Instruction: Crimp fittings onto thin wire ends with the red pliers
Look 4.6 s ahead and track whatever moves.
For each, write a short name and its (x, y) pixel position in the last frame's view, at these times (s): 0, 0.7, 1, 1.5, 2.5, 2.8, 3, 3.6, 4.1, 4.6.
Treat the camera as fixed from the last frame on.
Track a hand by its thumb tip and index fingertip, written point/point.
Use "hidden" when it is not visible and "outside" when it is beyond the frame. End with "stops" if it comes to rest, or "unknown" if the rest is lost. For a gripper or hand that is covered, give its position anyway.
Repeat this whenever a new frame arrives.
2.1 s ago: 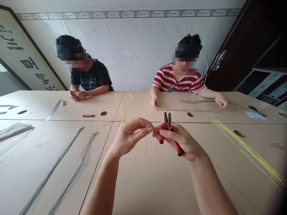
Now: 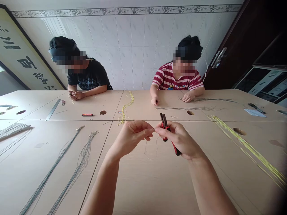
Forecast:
left hand: (153, 130)/(153, 133) (149, 125)/(150, 127) (152, 128)/(153, 130) (150, 124)/(152, 129) (152, 129)/(152, 132) (154, 131)/(152, 132) (152, 130)/(151, 131) (152, 131)/(151, 131) (151, 129)/(150, 132) (150, 129)/(150, 133)
right hand: (154, 128)/(157, 134) (156, 124)/(156, 128) (153, 126)/(156, 132) (154, 127)/(156, 134) stops

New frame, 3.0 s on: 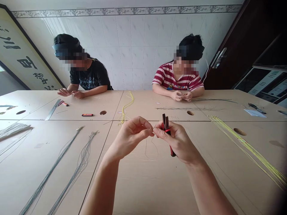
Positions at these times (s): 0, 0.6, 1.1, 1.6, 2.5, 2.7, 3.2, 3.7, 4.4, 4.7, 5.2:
red and black pliers: (167, 131) (166, 131) (167, 131) (166, 131) (167, 132) (166, 132) (166, 132) (168, 137) (150, 206) (151, 206) (162, 173)
left hand: (153, 130)/(152, 131) (153, 131)/(152, 131) (152, 129)/(151, 133) (150, 129)/(151, 133) (151, 129)/(149, 137) (151, 129)/(150, 136) (150, 131)/(150, 137) (152, 134)/(151, 139) (142, 127)/(141, 132) (144, 128)/(142, 133) (142, 127)/(140, 132)
right hand: (153, 128)/(157, 136) (154, 128)/(156, 135) (154, 127)/(157, 135) (154, 128)/(157, 135) (154, 131)/(152, 132) (153, 130)/(153, 131) (153, 133)/(155, 135) (153, 135)/(159, 140) (164, 171)/(155, 172) (150, 202)/(147, 202) (160, 174)/(152, 165)

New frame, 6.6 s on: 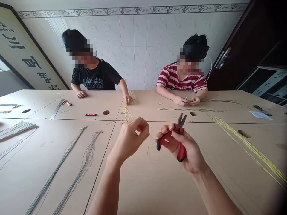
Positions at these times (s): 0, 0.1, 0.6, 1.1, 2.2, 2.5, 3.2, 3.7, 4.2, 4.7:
red and black pliers: (176, 134) (175, 134) (172, 135) (176, 133) (165, 124) (165, 124) (169, 125) (168, 129) (167, 131) (168, 128)
thin wire strand: (149, 134) (151, 134) (159, 133) hidden (151, 129) stops
left hand: (146, 128)/(146, 132) (148, 130)/(148, 133) (153, 131)/(155, 137) (158, 132)/(162, 137) (155, 125)/(156, 123) (152, 125)/(155, 128) (153, 125)/(153, 129) (154, 127)/(154, 131) stops
right hand: (172, 130)/(171, 131) (165, 133)/(164, 133) (162, 133)/(157, 132) (165, 129)/(162, 133) (156, 123)/(155, 128) (156, 124)/(154, 129) (159, 126)/(158, 127) (159, 128)/(157, 130) stops

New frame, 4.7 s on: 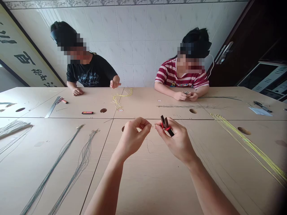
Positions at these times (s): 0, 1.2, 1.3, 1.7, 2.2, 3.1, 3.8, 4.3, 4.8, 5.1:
red and black pliers: (166, 127) (165, 129) (166, 128) (165, 128) (171, 126) (188, 123) (199, 118) (186, 122) (180, 127) (186, 124)
thin wire strand: (150, 129) (151, 131) (151, 131) (151, 131) (153, 129) (166, 119) (176, 115) (163, 118) (161, 123) (167, 121)
left hand: (150, 126)/(150, 131) (152, 128)/(153, 134) (152, 128)/(153, 133) (152, 125)/(153, 132) (157, 127)/(157, 136) (75, 110)/(75, 99) (177, 143)/(187, 181) (88, 101)/(107, 94) (148, 108)/(160, 114) (161, 127)/(166, 141)
right hand: (158, 126)/(157, 129) (158, 127)/(159, 131) (158, 126)/(159, 130) (156, 128)/(155, 131) (160, 126)/(162, 132) (174, 122)/(174, 127) (186, 114)/(183, 120) (173, 119)/(172, 124) (168, 126)/(168, 131) (173, 121)/(172, 125)

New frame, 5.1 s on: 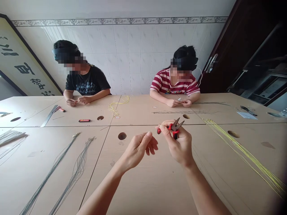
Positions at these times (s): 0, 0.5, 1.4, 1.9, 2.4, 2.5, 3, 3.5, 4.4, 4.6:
red and black pliers: (173, 129) (168, 131) (159, 138) (160, 138) (161, 139) (160, 140) (160, 140) (160, 141) (161, 131) (157, 137)
thin wire strand: (157, 127) (152, 129) (146, 133) (145, 132) (147, 132) (146, 133) (146, 135) (146, 137) (142, 133) (139, 132)
left hand: (152, 132)/(157, 146) (138, 145)/(151, 194) (144, 124)/(146, 137) (141, 131)/(141, 132) (140, 136)/(144, 138) (140, 134)/(142, 138) (141, 136)/(141, 140) (143, 137)/(143, 142) (137, 135)/(137, 138) (135, 134)/(135, 137)
right hand: (162, 127)/(162, 131) (158, 129)/(158, 133) (150, 135)/(149, 138) (151, 135)/(150, 138) (151, 136)/(149, 138) (150, 137)/(149, 138) (150, 138)/(148, 139) (151, 139)/(147, 140) (153, 129)/(153, 133) (153, 132)/(152, 136)

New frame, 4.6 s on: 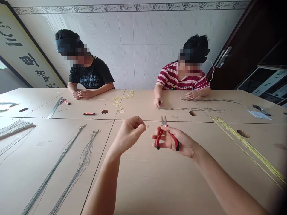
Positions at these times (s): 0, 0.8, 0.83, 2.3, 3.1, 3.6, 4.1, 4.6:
red and black pliers: (165, 133) (172, 138) (172, 138) (174, 139) (175, 139) (174, 139) (175, 139) (179, 139)
thin wire strand: (147, 127) (154, 132) (154, 132) (156, 134) (157, 135) (156, 135) (157, 135) (155, 131)
left hand: (143, 129)/(142, 131) (147, 137)/(148, 139) (147, 137)/(148, 139) (147, 138)/(149, 140) (148, 139)/(150, 140) (148, 138)/(150, 140) (153, 138)/(152, 140) (148, 128)/(147, 136)
right hand: (161, 128)/(160, 132) (177, 143)/(169, 143) (177, 143)/(168, 142) (180, 143)/(171, 143) (182, 142)/(173, 142) (181, 142)/(173, 143) (183, 142)/(175, 144) (187, 143)/(177, 144)

